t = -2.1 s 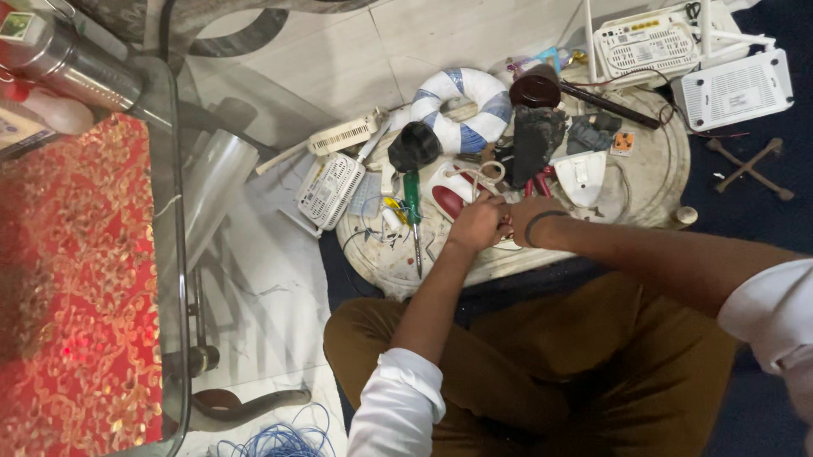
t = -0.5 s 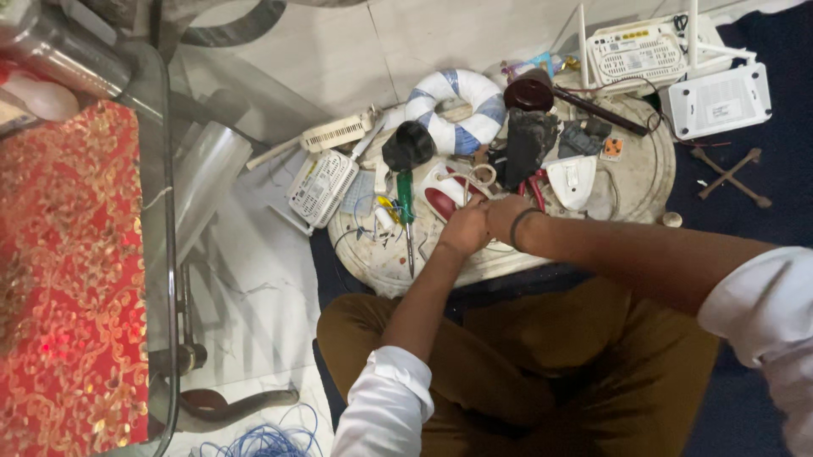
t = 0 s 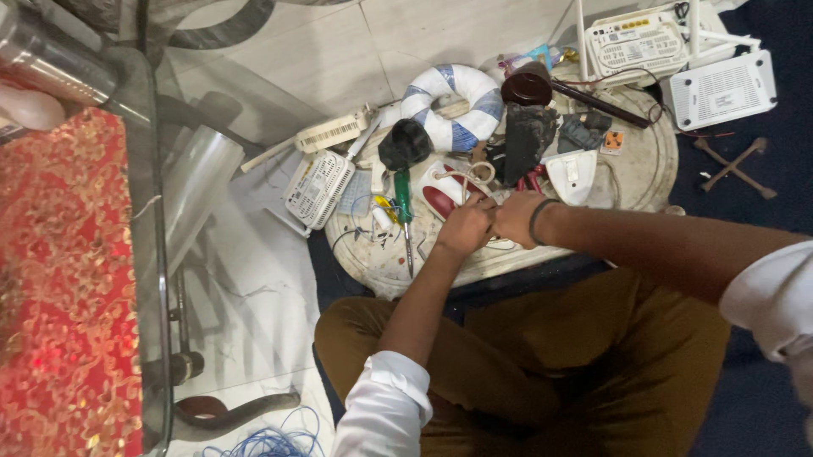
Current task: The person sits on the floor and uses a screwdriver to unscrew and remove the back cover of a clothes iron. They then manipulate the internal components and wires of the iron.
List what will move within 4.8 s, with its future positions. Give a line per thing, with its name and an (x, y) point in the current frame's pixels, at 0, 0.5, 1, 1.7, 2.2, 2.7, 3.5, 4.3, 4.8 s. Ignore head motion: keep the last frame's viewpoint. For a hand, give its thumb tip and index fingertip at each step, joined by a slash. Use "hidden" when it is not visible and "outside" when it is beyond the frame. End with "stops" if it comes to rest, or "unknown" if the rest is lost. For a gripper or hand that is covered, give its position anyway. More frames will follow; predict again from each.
right hand: (523, 238)/(510, 233) (498, 236)/(501, 217) (507, 240)/(514, 236) (504, 237)/(503, 229) (518, 239)/(524, 235) (504, 229)/(509, 221) (504, 237)/(509, 232) (498, 230)/(501, 231) (500, 241)/(503, 239)

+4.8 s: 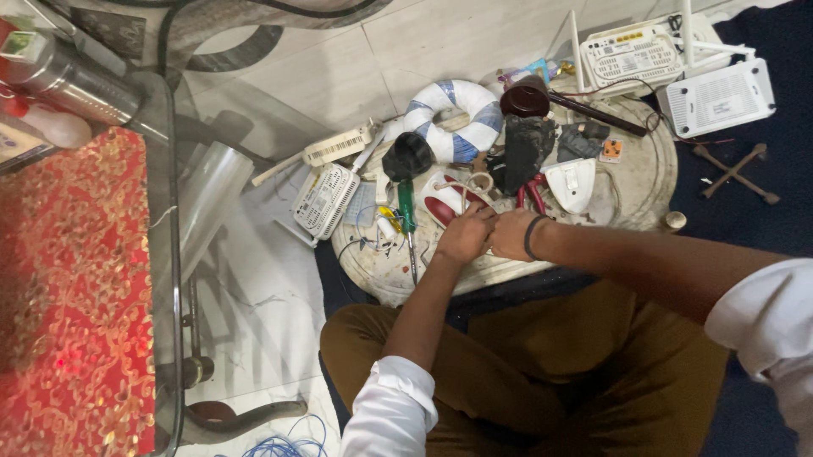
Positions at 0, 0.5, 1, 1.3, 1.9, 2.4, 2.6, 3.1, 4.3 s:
left hand: (491, 241)/(499, 222) (491, 239)/(493, 223) (489, 242)/(493, 229) (493, 237)/(496, 224) (484, 237)/(492, 217) (480, 230)/(492, 216) (481, 229)/(490, 218) (484, 230)/(489, 224) (475, 234)/(490, 214)
right hand: (501, 249)/(505, 248) (497, 244)/(501, 230) (507, 247)/(513, 244) (509, 241)/(506, 238) (503, 241)/(504, 242) (484, 247)/(496, 244) (489, 239)/(491, 239) (480, 237)/(477, 229) (501, 239)/(492, 224)

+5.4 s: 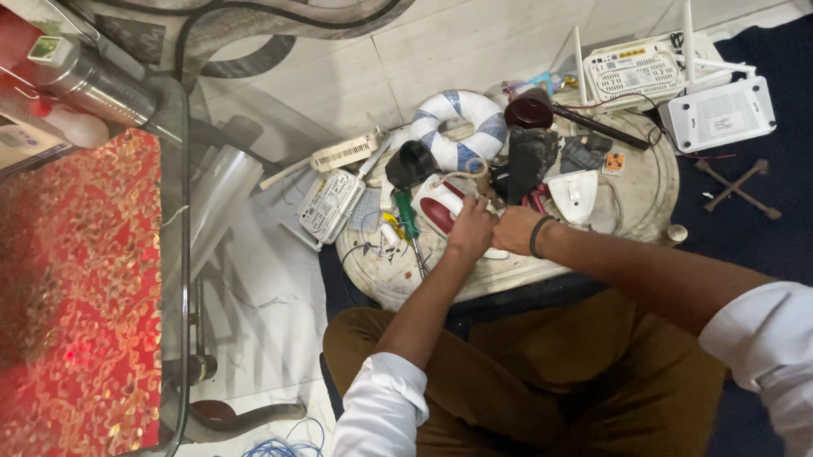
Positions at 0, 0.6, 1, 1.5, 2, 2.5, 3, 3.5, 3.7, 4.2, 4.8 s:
left hand: (487, 227)/(487, 223) (488, 230)/(495, 213) (502, 235)/(497, 216) (496, 232)/(498, 214) (494, 227)/(499, 214) (495, 231)/(492, 224) (490, 231)/(492, 221) (494, 229)/(500, 213) (495, 231)/(493, 221) (489, 229)/(495, 212) (492, 226)/(498, 211)
right hand: (505, 238)/(512, 239) (504, 240)/(506, 239) (504, 238)/(512, 230) (504, 235)/(508, 235) (517, 241)/(514, 243) (509, 243)/(505, 234) (507, 236)/(515, 236) (497, 230)/(504, 218) (496, 233)/(499, 228) (506, 242)/(513, 238) (497, 235)/(500, 220)

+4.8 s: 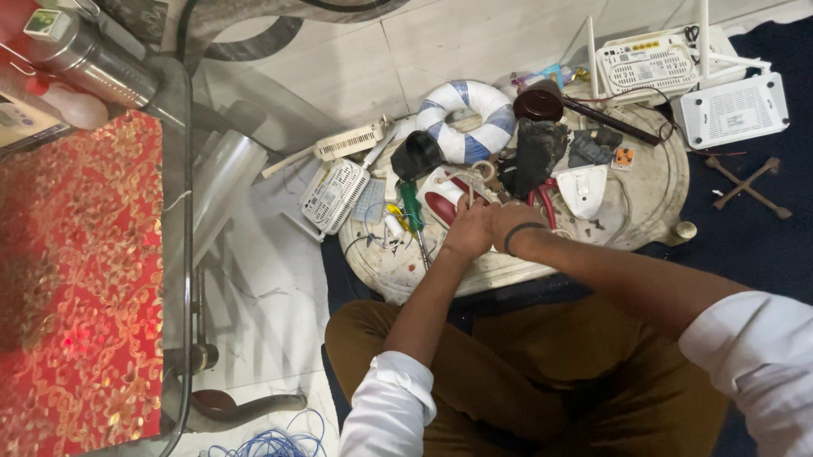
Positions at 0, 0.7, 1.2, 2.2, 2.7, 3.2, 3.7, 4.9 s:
small light green screwdriver: hidden hidden hidden (528, 209) (511, 219) (512, 220) (512, 218) (515, 209)
left hand: (492, 223)/(499, 209) (490, 227)/(497, 217) (492, 224)/(500, 209) (476, 236)/(458, 209) (477, 226)/(459, 211) (478, 231)/(464, 213) (489, 231)/(468, 209) (481, 219)/(474, 212)
right hand: (497, 233)/(501, 217) (515, 247)/(504, 238) (505, 242)/(506, 225) (537, 216)/(540, 221) (511, 229)/(515, 225) (507, 233)/(512, 238) (505, 235)/(507, 232) (500, 234)/(507, 200)

